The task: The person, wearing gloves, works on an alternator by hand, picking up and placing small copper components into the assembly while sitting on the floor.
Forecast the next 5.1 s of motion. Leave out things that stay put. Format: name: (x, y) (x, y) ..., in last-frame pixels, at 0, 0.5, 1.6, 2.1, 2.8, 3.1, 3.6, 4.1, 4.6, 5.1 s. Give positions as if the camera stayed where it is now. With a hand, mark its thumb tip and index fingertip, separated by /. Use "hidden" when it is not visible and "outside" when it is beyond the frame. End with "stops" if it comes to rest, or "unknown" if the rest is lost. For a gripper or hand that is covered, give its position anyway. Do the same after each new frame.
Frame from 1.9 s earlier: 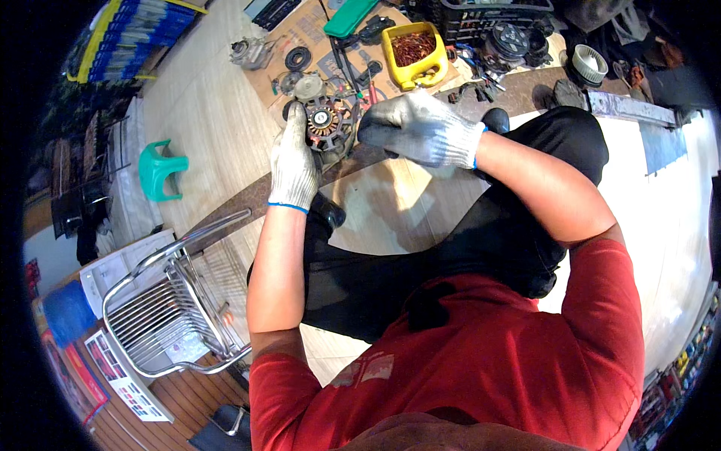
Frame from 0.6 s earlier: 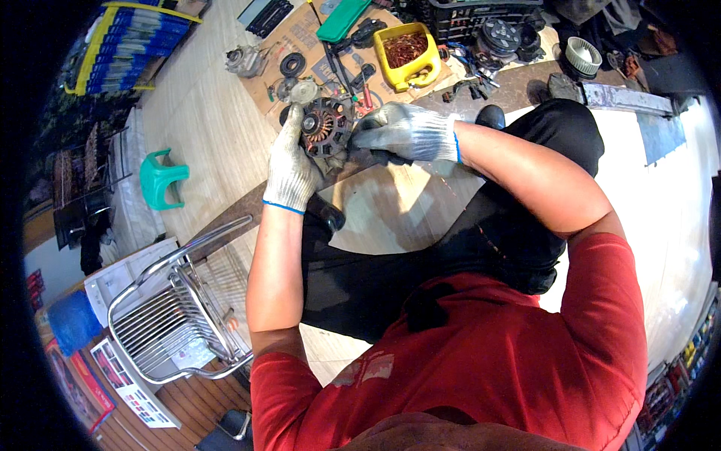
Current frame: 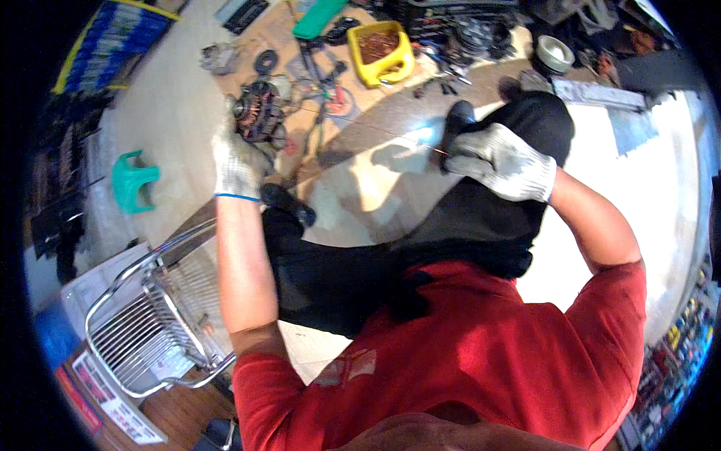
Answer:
round motor armature with copper windings: (259, 112) (295, 89) (328, 111) (317, 104) (326, 111) (332, 110) (316, 106) (321, 109) (335, 113) (305, 103)
long thin copper wire: (389, 133) (493, 132) (435, 171) (344, 158) (376, 148) (363, 129) (357, 155) (383, 147) (362, 131) (368, 152)
left hand: (227, 101)/(258, 91) (258, 83)/(295, 69) (296, 88)/(313, 84) (282, 88)/(311, 89) (294, 86)/(319, 86) (304, 87)/(321, 90) (286, 87)/(309, 89) (289, 86)/(311, 83) (301, 91)/(319, 111) (272, 84)/(299, 82)
right hand: (458, 169)/(455, 167) (651, 244)/(654, 241) (349, 135)/(360, 145) (362, 167)/(371, 158) (404, 155)/(396, 100) (370, 127)/(369, 131) (396, 156)/(390, 145) (435, 141)/(428, 112) (366, 130)/(369, 130) (399, 155)/(408, 149)

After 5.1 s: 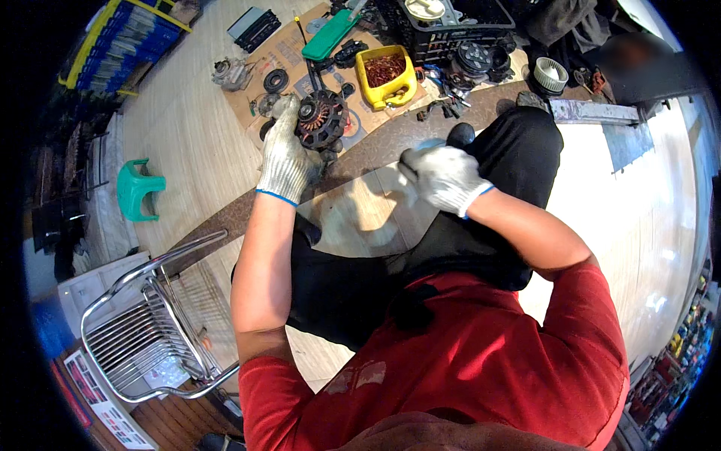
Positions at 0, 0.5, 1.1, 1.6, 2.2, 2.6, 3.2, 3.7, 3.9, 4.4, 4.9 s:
round motor armature with copper windings: (320, 120) (330, 123) (343, 187) (353, 147) stops
long thin copper wire: (377, 169) (403, 163) (481, 174) (471, 164) (454, 180) (456, 194) (454, 214) (303, 81) (299, 87) (286, 93) (330, 91)
left hand: (290, 99)/(315, 99) (303, 103)/(321, 101) (328, 176)/(342, 179) (344, 140)/(340, 153) (290, 41)/(330, 48) (276, 72)/(291, 71) (206, 88)/(230, 75) (249, 68)/(277, 51) (254, 67)/(270, 53) (246, 74)/(260, 61) (317, 94)/(322, 98)
right hand: (406, 172)/(415, 167) (457, 165)/(444, 153) (381, 72)/(384, 73) (390, 99)/(388, 95) (332, 42)/(327, 51) (315, 80)/(312, 86) (339, 93)/(323, 78) (327, 81)/(322, 76) (328, 87)/(323, 85) (321, 106)/(318, 106) (331, 83)/(341, 93)

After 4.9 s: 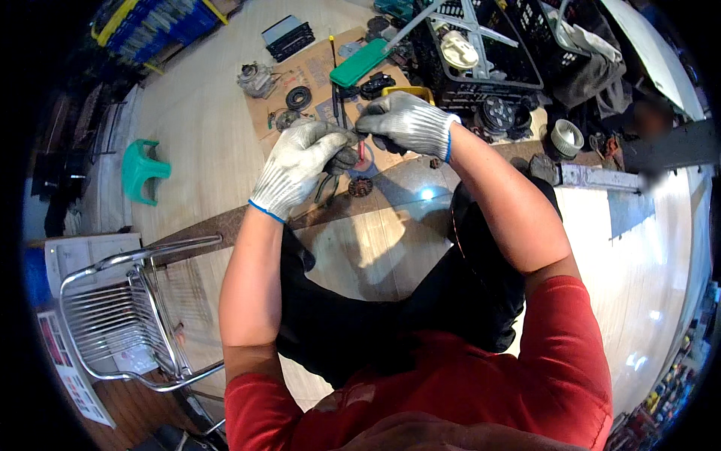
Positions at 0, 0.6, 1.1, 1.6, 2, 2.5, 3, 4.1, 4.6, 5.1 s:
long thin copper wire: (354, 134) (338, 123) (336, 124) (338, 125) (331, 125) (319, 130) (323, 129) (326, 117) (325, 123) (331, 125)
left hand: (341, 137)/(344, 139) (326, 112)/(337, 110) (322, 115)/(335, 109) (326, 115)/(338, 107) (318, 105)/(339, 102) (306, 102)/(321, 97) (295, 101)/(328, 97) (306, 105)/(320, 92) (297, 99)/(316, 88) (317, 108)/(334, 94)
right hand: (357, 127)/(365, 137) (351, 136)/(342, 127) (352, 134)/(352, 131) (340, 133)/(347, 130) (338, 139)/(343, 130) (341, 148)/(334, 137) (334, 144)/(341, 135) (336, 133)/(336, 124) (346, 147)/(342, 143) (345, 146)/(341, 140)

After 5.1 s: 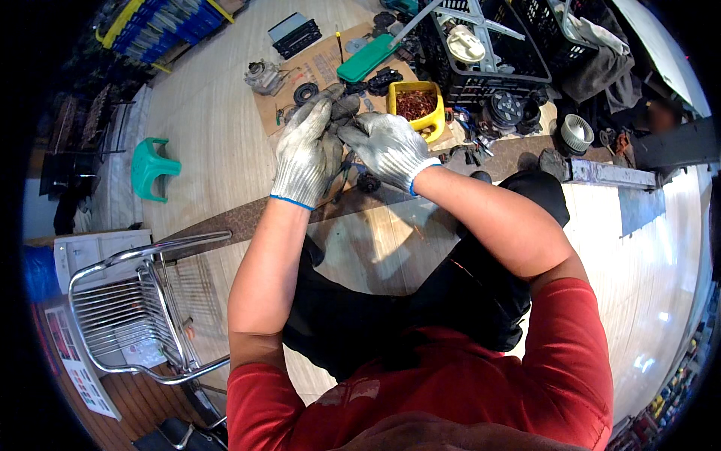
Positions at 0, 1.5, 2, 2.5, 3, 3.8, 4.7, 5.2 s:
long thin copper wire: (335, 121) (324, 118) (363, 137) (341, 118) (313, 121) (339, 126) hidden hidden
left hand: (320, 104)/(337, 90) (304, 101)/(308, 82) (348, 152)/(365, 136) (330, 118)/(341, 103) (296, 108)/(311, 88) (333, 129)/(338, 115) (299, 96)/(308, 82) (284, 99)/(305, 81)
right hand: (349, 141)/(345, 135) (354, 145)/(337, 134) (372, 135)/(378, 137) (353, 125)/(353, 119) (347, 150)/(350, 157) (346, 135)/(344, 136) (331, 129)/(336, 127) (343, 132)/(347, 134)

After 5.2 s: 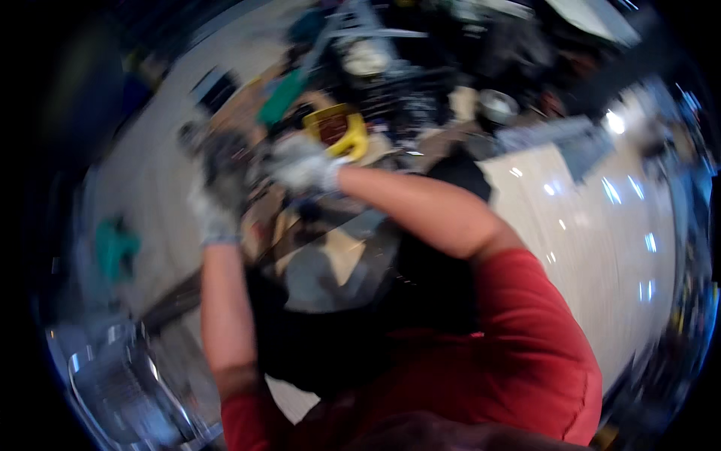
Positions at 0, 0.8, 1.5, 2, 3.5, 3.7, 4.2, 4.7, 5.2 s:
long thin copper wire: hidden (235, 163) (266, 168) hidden hidden hidden hidden hidden hidden
left hand: (207, 163)/(221, 142) (187, 164)/(227, 138) (241, 159)/(278, 162) (216, 143)/(243, 124) (212, 150)/(236, 125) (214, 152)/(237, 127) (217, 151)/(238, 122) (235, 162)/(244, 119) (238, 155)/(247, 122)
right hand: (262, 178)/(266, 179) (279, 185)/(271, 183) (275, 158)/(282, 149) (266, 160)/(278, 158) (270, 175)/(279, 166) (273, 174)/(283, 166) (276, 167)/(283, 160) stops

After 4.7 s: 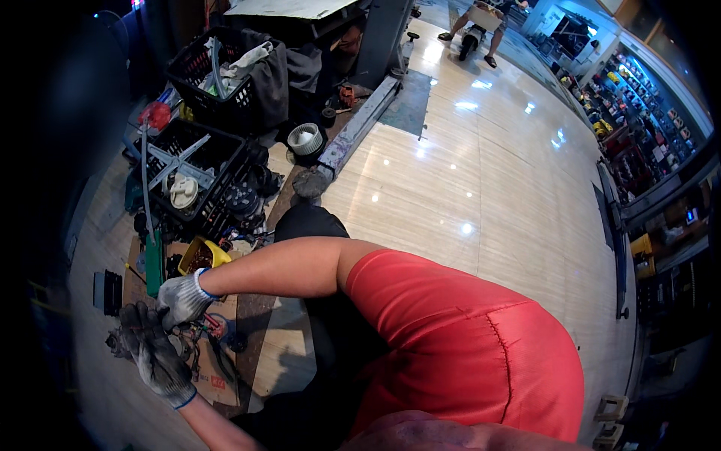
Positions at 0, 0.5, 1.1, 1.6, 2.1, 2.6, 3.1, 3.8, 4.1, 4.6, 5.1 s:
long thin copper wire: hidden hidden (159, 328) (157, 330) (158, 328) (158, 329) (157, 324) (157, 318) (159, 319) (186, 311) (158, 313)
left hand: (138, 343)/(124, 308) (139, 336)/(129, 308) (143, 333)/(133, 307) (142, 333)/(134, 307) (143, 329)/(136, 306) (144, 330)/(136, 306) (153, 332)/(148, 308) (138, 332)/(140, 303) (122, 345)/(151, 303) (151, 321)/(185, 300) (125, 340)/(145, 296)
right hand: (168, 328)/(171, 318) (172, 327)/(173, 316) (175, 325)/(177, 317) (175, 327)/(177, 317) (176, 326)/(178, 315) (177, 325)/(179, 314) (184, 324)/(181, 320) (182, 321)/(187, 316) (187, 316)/(191, 306) (177, 290)/(182, 278) (181, 312)/(182, 306)

